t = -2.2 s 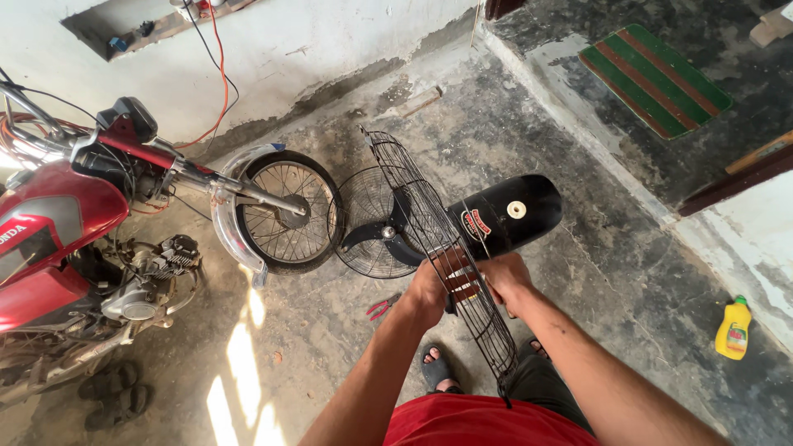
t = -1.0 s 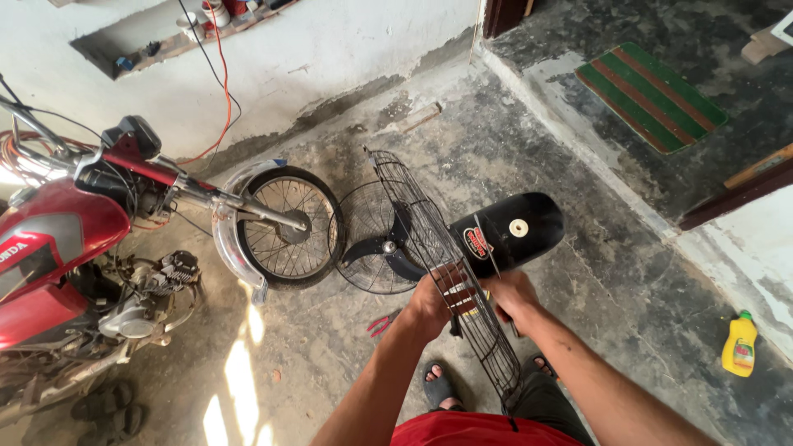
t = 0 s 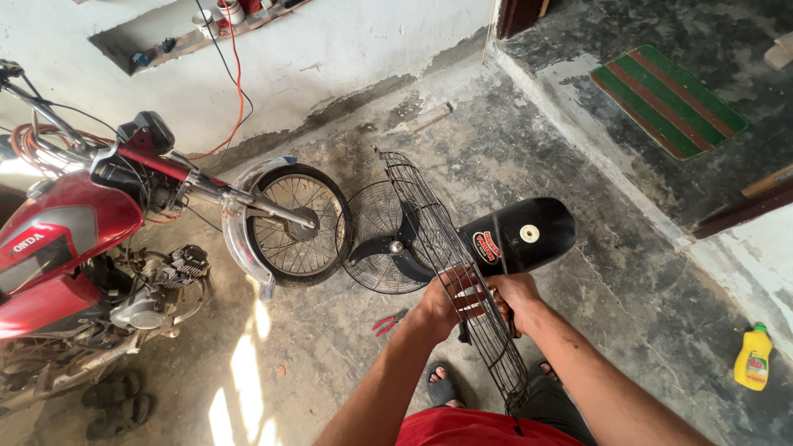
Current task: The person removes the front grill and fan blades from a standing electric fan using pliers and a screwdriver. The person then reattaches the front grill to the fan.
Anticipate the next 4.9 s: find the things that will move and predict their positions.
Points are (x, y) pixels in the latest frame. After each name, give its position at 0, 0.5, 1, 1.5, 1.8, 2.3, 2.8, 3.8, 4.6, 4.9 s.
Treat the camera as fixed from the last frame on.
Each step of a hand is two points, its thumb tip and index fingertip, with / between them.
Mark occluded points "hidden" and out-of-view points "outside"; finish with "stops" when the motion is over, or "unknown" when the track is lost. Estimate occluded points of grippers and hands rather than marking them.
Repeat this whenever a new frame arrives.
long screwdriver with black and yellow handle: (509, 292) (510, 292) (509, 293) (511, 291) (520, 295) (537, 290) (540, 251) (712, 254) (682, 155) (676, 119)
small metal screw: hidden hidden hidden hidden hidden hidden (491, 246) (659, 247) (639, 156) (637, 132)
left hand: (457, 270)/(473, 270) (460, 269)/(472, 270) (462, 269)/(473, 270) (463, 270)/(471, 270) (460, 268)/(471, 268) (397, 242)/(400, 232) (485, 251)/(499, 228) (666, 255)/(664, 240) (654, 157)/(638, 149) (658, 132)/(640, 121)
right hand: (487, 280)/(490, 291) (490, 279)/(488, 288) (491, 277)/(489, 286) (487, 279)/(488, 287) (489, 284)/(496, 293) (499, 281)/(497, 275) (501, 244)/(498, 254) (664, 244)/(652, 249) (645, 151)/(631, 162) (641, 126)/(628, 139)

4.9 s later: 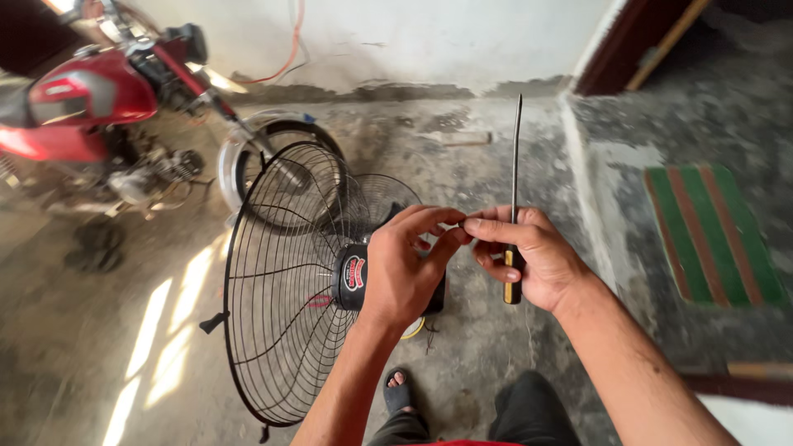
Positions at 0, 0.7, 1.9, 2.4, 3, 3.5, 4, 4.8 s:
long screwdriver with black and yellow handle: (513, 235) (551, 158) (505, 168) (519, 207) (511, 261) (478, 289) (451, 300) (435, 308)
small metal screw: (462, 224) (509, 173) (497, 194) (509, 229) (502, 278) (475, 306) (451, 320) (439, 322)
left hand: (464, 233)/(460, 215) (518, 179)/(511, 172) (507, 192)/(496, 194) (524, 240)/(514, 241) (505, 287)/(499, 285) (473, 315)/(461, 319) (449, 332)/(441, 333) (439, 326)/(439, 332)
right hand: (476, 223)/(468, 229) (517, 168)/(511, 177) (497, 187)/(494, 194) (510, 223)/(508, 226) (504, 274)/(502, 275) (473, 303)/(469, 303) (445, 314)/(441, 312) (437, 318)/(434, 316)

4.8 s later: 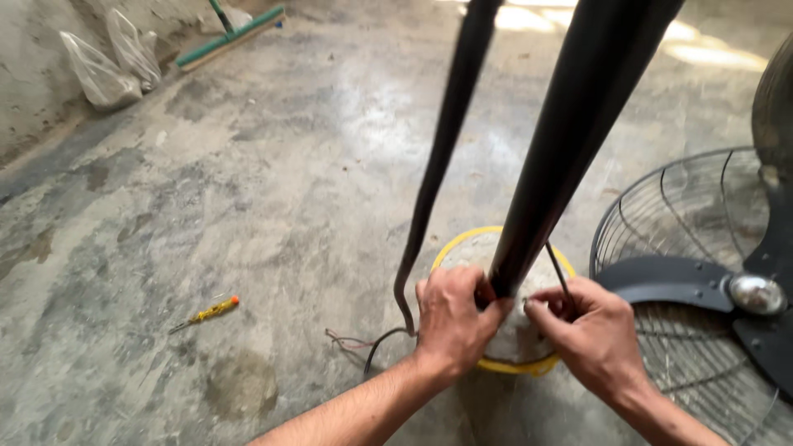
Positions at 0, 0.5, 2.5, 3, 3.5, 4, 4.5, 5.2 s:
long screwdriver with black and yellow handle: (570, 304) (547, 301) outside hidden hidden hidden hidden hidden
black pedestal fan with rear wire grill: (601, 74) (601, 74) hidden hidden outside hidden hidden hidden
small metal screw: (525, 301) (526, 308) (697, 323) hidden hidden hidden hidden hidden
left hand: (509, 301)/(488, 300) (513, 336)/(491, 307) unknown
right hand: (531, 305)/(536, 300) (529, 306)/(535, 306) outside outside outside unknown

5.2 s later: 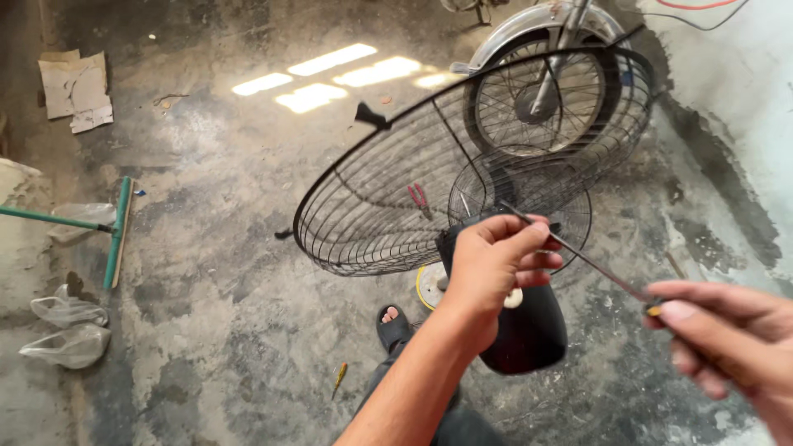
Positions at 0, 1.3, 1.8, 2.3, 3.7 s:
long screwdriver with black and yellow handle: (644, 301) (580, 105) (581, 100) (570, 109) (570, 118)
black pedestal fan with rear wire grill: (514, 304) (514, 304) (514, 304) (501, 211) (509, 227)
left hand: (543, 223)/(549, 228) (479, 141)/(486, 142) (483, 151)/(494, 149) (491, 170)/(486, 168) (504, 176)/(487, 173)
right hand: (686, 312)/(674, 297) (600, 94)/(600, 83) (587, 85)/(583, 87) (579, 95)/(574, 99) (578, 102)/(575, 107)

